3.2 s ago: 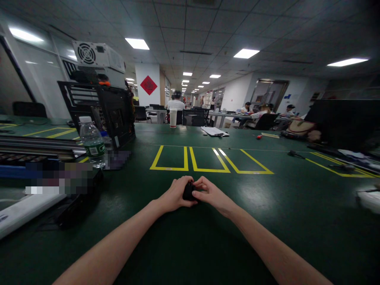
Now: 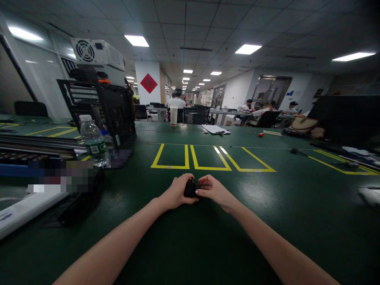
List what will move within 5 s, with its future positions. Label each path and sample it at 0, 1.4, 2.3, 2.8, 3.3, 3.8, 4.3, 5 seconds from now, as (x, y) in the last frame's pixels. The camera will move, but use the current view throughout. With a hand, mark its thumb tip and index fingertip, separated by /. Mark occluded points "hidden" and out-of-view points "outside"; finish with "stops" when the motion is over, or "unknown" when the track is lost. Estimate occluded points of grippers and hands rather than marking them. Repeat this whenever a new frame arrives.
small black plastic device: (191, 189) (191, 189) (190, 187) (189, 184) (188, 184) (190, 183) (190, 182) (187, 181)
left hand: (197, 201)/(196, 180) (196, 202)/(196, 181) (195, 197)/(196, 179) (193, 193)/(196, 175) (192, 195)/(194, 177) (191, 195)/(194, 177) (193, 193)/(196, 175) (191, 191)/(193, 175)
right hand: (197, 192)/(199, 182) (195, 186)/(193, 186) (194, 186)/(191, 185) (194, 184)/(191, 178) (192, 181)/(190, 178) (194, 184)/(191, 178) (195, 183)/(192, 179) (191, 182)/(189, 179)

